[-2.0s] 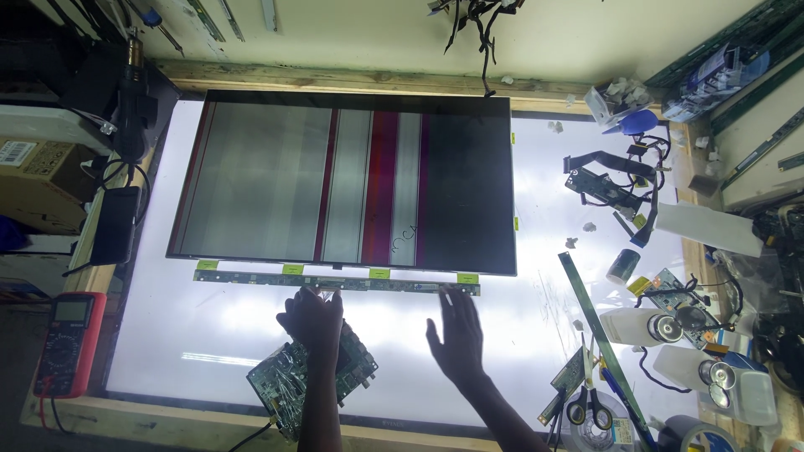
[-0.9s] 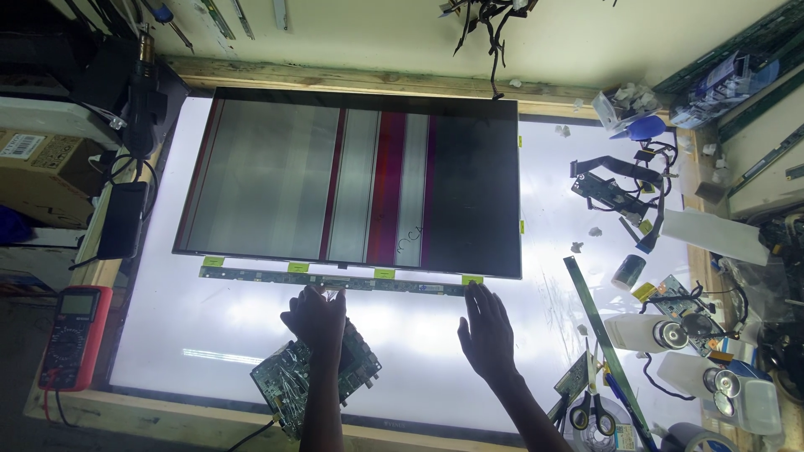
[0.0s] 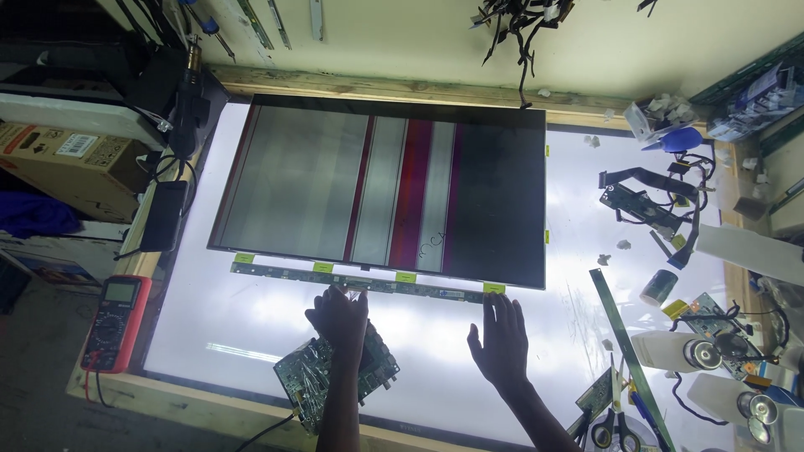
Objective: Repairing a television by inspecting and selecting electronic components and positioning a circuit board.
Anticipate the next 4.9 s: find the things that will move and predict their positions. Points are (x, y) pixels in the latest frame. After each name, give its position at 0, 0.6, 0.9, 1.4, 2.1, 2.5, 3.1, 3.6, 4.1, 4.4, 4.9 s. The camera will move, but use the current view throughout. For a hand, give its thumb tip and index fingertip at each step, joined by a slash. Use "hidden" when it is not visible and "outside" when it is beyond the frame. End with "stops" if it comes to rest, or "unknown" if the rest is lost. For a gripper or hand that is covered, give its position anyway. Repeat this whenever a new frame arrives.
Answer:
left hand: (362, 289)/(344, 295) (362, 292)/(344, 295) (362, 292)/(343, 295) (420, 307)/(410, 274) (422, 308)/(408, 275) (317, 262)/(327, 261) (308, 262)/(323, 265) (234, 253)/(242, 251) stops

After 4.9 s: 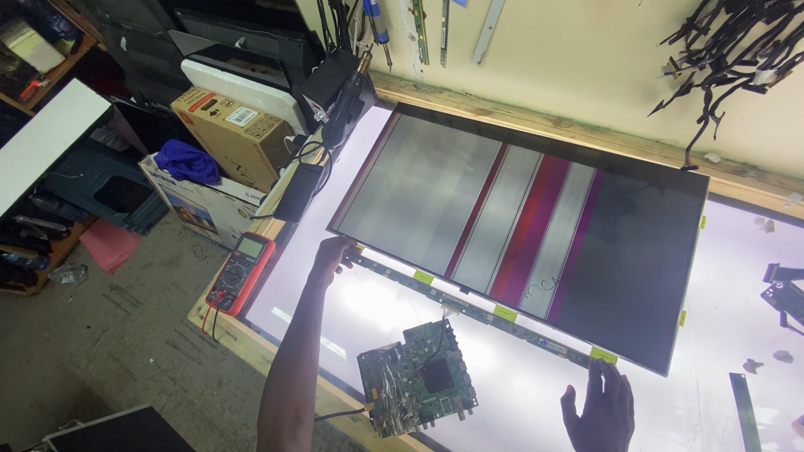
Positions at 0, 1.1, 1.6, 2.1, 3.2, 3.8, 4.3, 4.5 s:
left hand: (350, 244)/(358, 244) (356, 243)/(362, 252) (359, 242)/(363, 249) (357, 244)/(364, 251) (419, 276)/(425, 286) (419, 274)/(427, 283) (494, 312)/(502, 322) (504, 317)/(514, 326)

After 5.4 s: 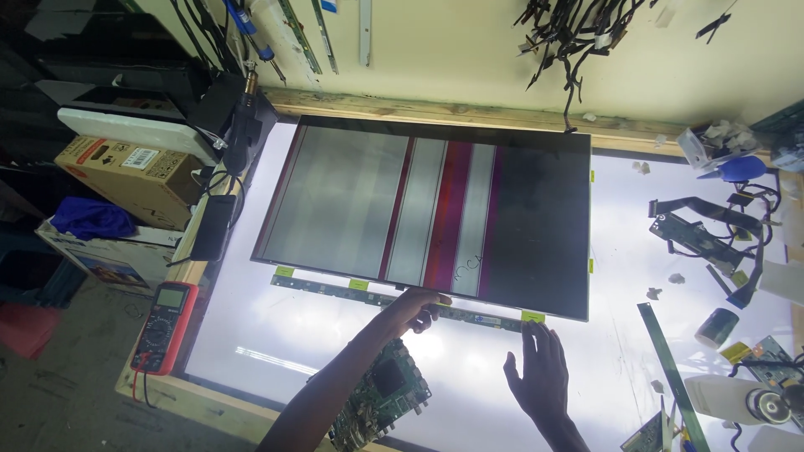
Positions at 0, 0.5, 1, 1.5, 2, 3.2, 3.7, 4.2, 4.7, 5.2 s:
left hand: (439, 299)/(451, 304) (457, 322)/(467, 325) (494, 373)/(501, 378) (508, 354)/(506, 327) (507, 357)/(507, 326) (502, 361)/(509, 327) stops
right hand: (514, 353)/(525, 324) (514, 353)/(526, 325) (513, 349)/(525, 323) (515, 347)/(525, 322) (518, 344)/(527, 320) (601, 281)/(594, 264) stops

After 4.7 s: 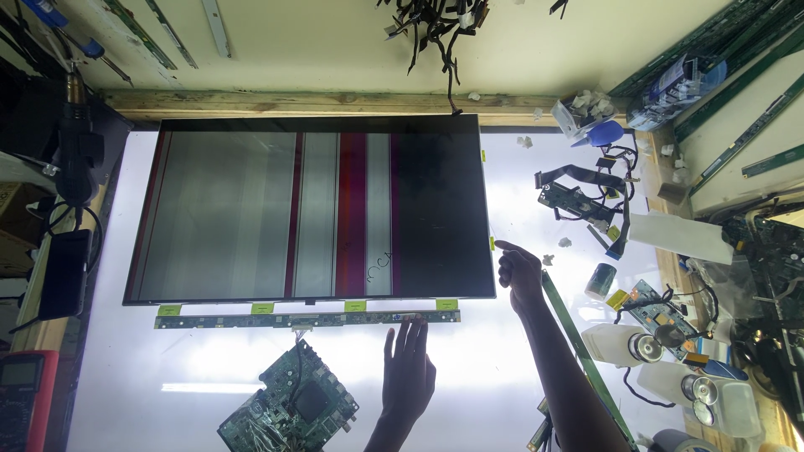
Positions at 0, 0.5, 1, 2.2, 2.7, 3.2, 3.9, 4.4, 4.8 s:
left hand: (424, 356)/(425, 322) (424, 356)/(424, 322) (425, 355)/(424, 321) (383, 447)/(395, 428) (306, 356)/(299, 361) (315, 320)/(299, 334) (316, 323)/(304, 331) (315, 324)/(312, 326) (318, 324)/(313, 318)
right hand: (504, 253)/(496, 242) (504, 255)/(495, 242) (505, 255)/(496, 242) (449, 366)/(437, 355) (405, 358)/(396, 349) (375, 328)/(356, 312) (374, 332)/(355, 312) unknown

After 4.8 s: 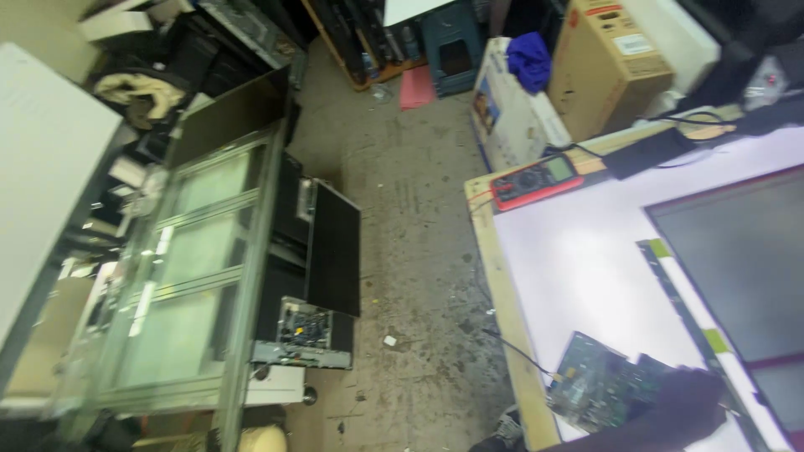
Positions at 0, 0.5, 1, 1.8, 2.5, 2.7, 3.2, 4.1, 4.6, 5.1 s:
green TV mainboard: (609, 389) (609, 389) (609, 389) (609, 389) (624, 398) stops
black power cable: (518, 352) (518, 352) (518, 352) (503, 335) (556, 372) (552, 370) (547, 369) hidden hidden hidden
left hand: (717, 410)/(714, 398) (725, 412)/(722, 408) (729, 412)/(715, 402) (559, 380)/(556, 373) (566, 372)/(557, 376) (560, 371)/(550, 373) (559, 378)/(548, 375) (561, 312)/(548, 322) (680, 330)/(710, 333) (677, 329)/(706, 331)

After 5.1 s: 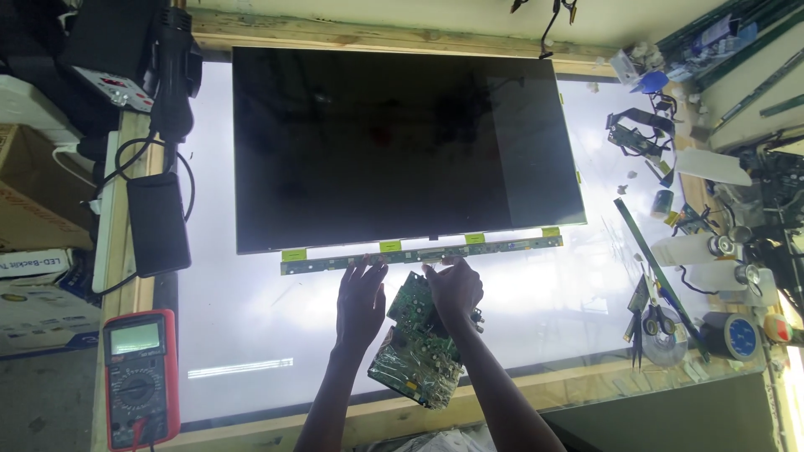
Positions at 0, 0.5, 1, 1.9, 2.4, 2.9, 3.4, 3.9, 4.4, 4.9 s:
left hand: (379, 282)/(386, 265) (378, 283)/(386, 267) (375, 285)/(384, 267) (374, 285)/(384, 270) (373, 288)/(384, 270) (372, 287)/(383, 270) (373, 287)/(384, 270) (373, 285)/(386, 268) (374, 285)/(388, 269) (374, 306)/(379, 293)
right hand: (426, 266)/(443, 265) (426, 265)/(444, 265) (426, 265)/(444, 267) (423, 265)/(441, 268) (424, 267)/(441, 269) (422, 268)/(440, 270) (425, 270)/(442, 269) (426, 268)/(445, 262) (463, 290)/(468, 271) (501, 327)/(488, 306)

